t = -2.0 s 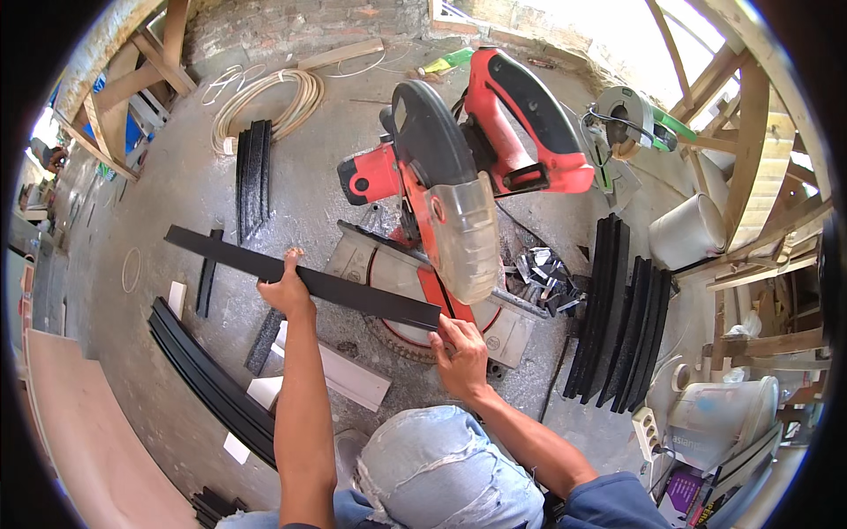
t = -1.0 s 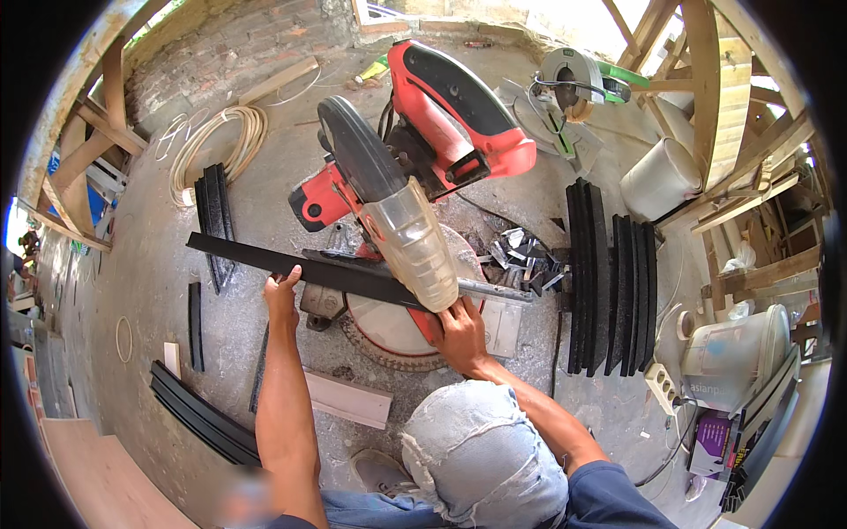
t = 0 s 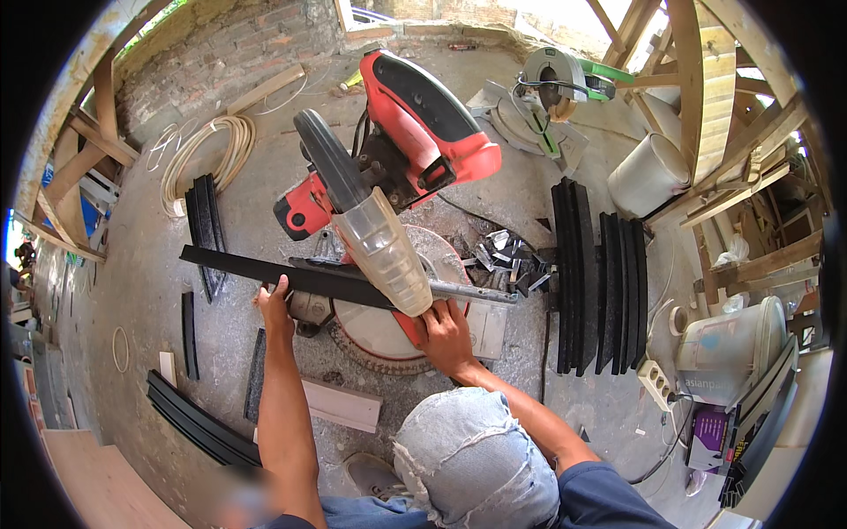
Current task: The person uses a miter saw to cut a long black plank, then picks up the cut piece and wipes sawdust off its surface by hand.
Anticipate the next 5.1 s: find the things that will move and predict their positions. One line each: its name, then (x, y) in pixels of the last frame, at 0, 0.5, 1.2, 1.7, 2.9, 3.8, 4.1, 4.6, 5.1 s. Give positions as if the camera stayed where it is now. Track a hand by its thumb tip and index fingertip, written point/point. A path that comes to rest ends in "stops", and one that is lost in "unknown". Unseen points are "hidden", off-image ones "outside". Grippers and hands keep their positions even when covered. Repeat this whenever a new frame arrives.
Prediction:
left hand: (282, 275)/(274, 271) (282, 276)/(271, 273) (286, 275)/(274, 273) (282, 276)/(266, 281) (347, 256)/(346, 263) stops
right hand: (417, 321)/(422, 307) (417, 321)/(422, 306) (418, 320)/(423, 304) (420, 318)/(422, 302) (429, 324)/(435, 310) (423, 319)/(427, 312) (423, 318)/(427, 311) (422, 319)/(426, 312) (483, 307)/(481, 300)

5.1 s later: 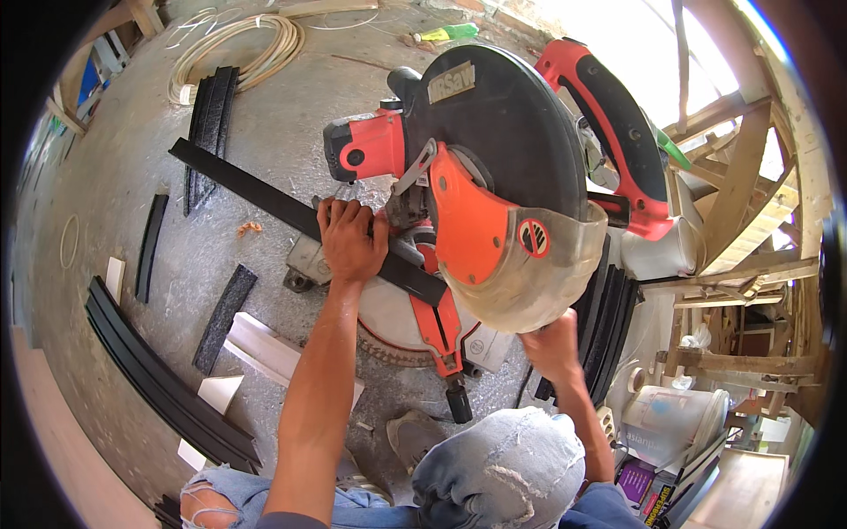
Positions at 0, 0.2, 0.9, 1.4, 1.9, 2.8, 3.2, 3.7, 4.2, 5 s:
right hand: (507, 321)/(507, 314) (441, 318)/(452, 310) (425, 310)/(435, 311) (430, 310)/(435, 305) (431, 310)/(435, 305) (432, 308)/(433, 301) (426, 312)/(435, 309) stops

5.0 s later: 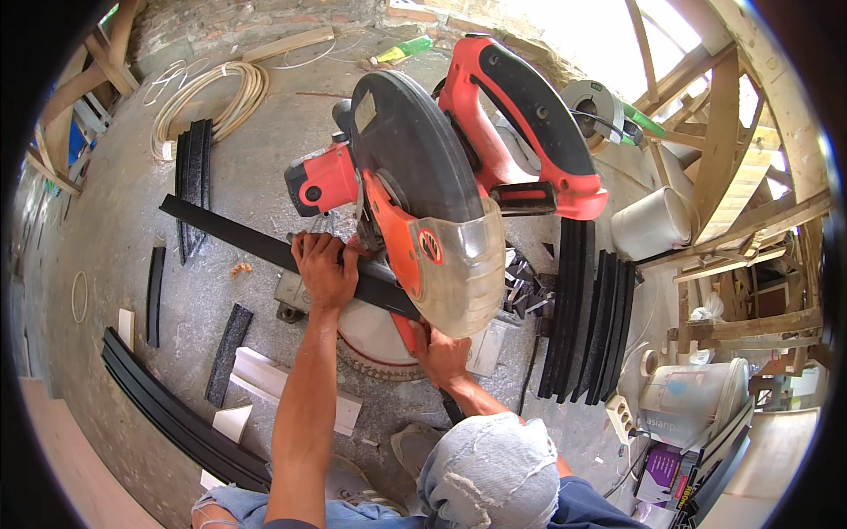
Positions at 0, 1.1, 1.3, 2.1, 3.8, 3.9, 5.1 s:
long black plank: (288, 257) (292, 253) (286, 257) (286, 257) (275, 257) (269, 255) (266, 236)
red and black miter saw: (430, 192) (430, 192) (430, 192) (440, 240) (440, 264) (438, 262) (446, 244)
left hand: (349, 244)/(343, 252) (353, 241)/(347, 248) (348, 245)/(344, 251) (351, 241)/(347, 247) (373, 264)/(360, 247) (373, 263)/(360, 247) (381, 243)/(373, 241)
right hand: (414, 326)/(423, 326) (424, 328)/(431, 326) (520, 321)/(514, 331) (501, 149)/(534, 102) (611, 248)/(561, 232) (609, 247)/(561, 231) (608, 222)/(550, 213)

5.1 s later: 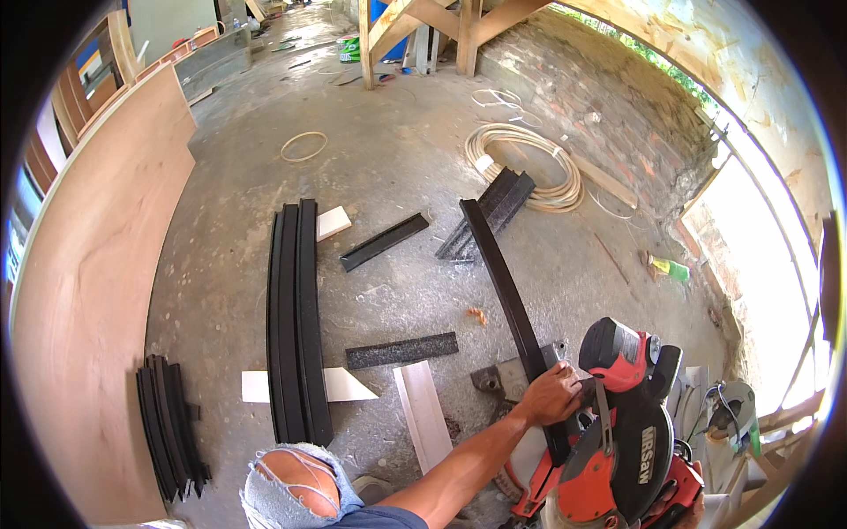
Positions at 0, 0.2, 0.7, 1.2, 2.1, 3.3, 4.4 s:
long black plank: (515, 315) (514, 318) (515, 318) (516, 318) (519, 334) stops
right hand: (714, 480)/(687, 460) (711, 481)/(687, 459) (711, 480)/(693, 454) (708, 488)/(698, 461) (704, 490)/(697, 461) (704, 497)/(699, 466) (699, 502)/(695, 470)

